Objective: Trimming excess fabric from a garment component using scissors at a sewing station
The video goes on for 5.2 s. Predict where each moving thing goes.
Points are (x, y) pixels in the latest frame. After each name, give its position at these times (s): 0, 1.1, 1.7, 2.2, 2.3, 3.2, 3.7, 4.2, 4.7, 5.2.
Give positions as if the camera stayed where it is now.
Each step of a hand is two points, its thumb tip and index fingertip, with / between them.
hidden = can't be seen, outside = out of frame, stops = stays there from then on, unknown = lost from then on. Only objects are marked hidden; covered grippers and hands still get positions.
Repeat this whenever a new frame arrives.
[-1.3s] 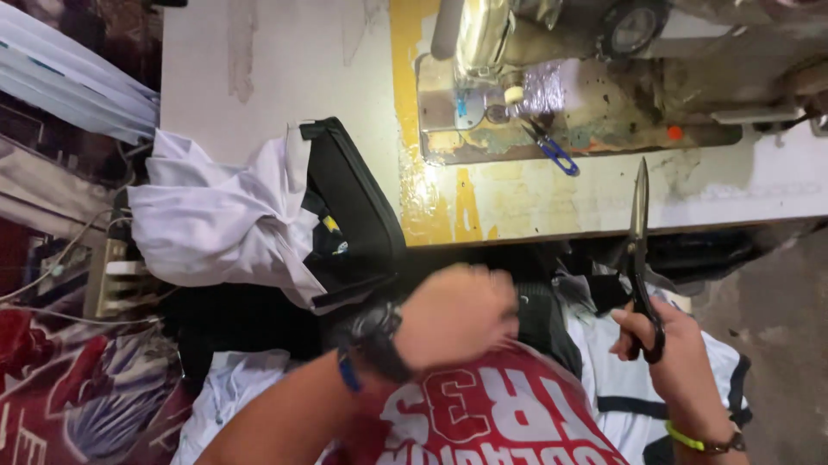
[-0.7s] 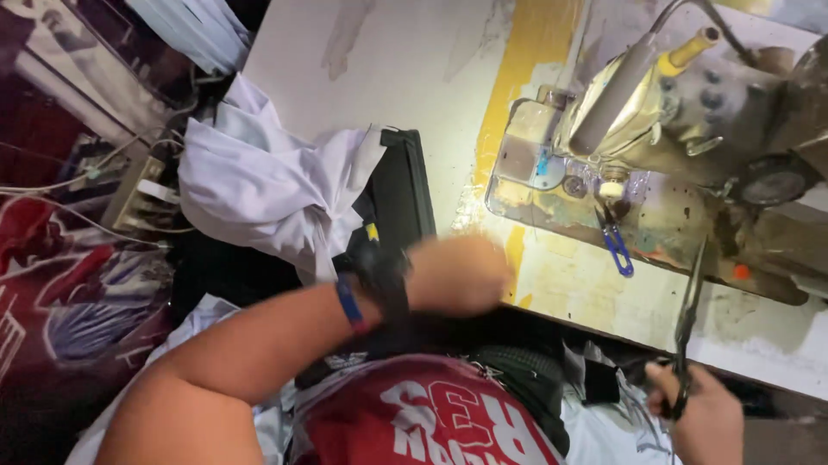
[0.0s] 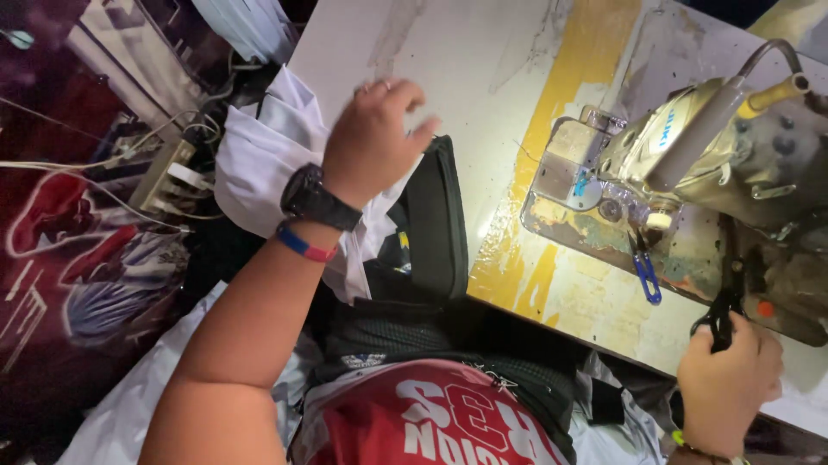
white garment with black collar: (339, 213) (338, 181) (335, 173) (337, 175) (337, 175) (325, 203) (327, 187) (413, 216) (353, 148) (384, 164)
left hand: (436, 122)/(423, 107) (449, 186)/(448, 173) (470, 204)/(471, 163) (475, 224)/(479, 160) (472, 223)/(479, 159) (382, 236)/(386, 224) (434, 174)/(452, 155) outside (456, 151)/(459, 131) (484, 115)/(495, 91)
right hand: (703, 330)/(731, 315) (453, 258)/(458, 237) (456, 254)/(470, 234) (452, 251)/(472, 221) (452, 250)/(472, 212) (494, 321)/(500, 308) (452, 206)/(470, 159) (556, 62)/(624, 17) (453, 158)/(458, 143) (486, 138)/(487, 134)

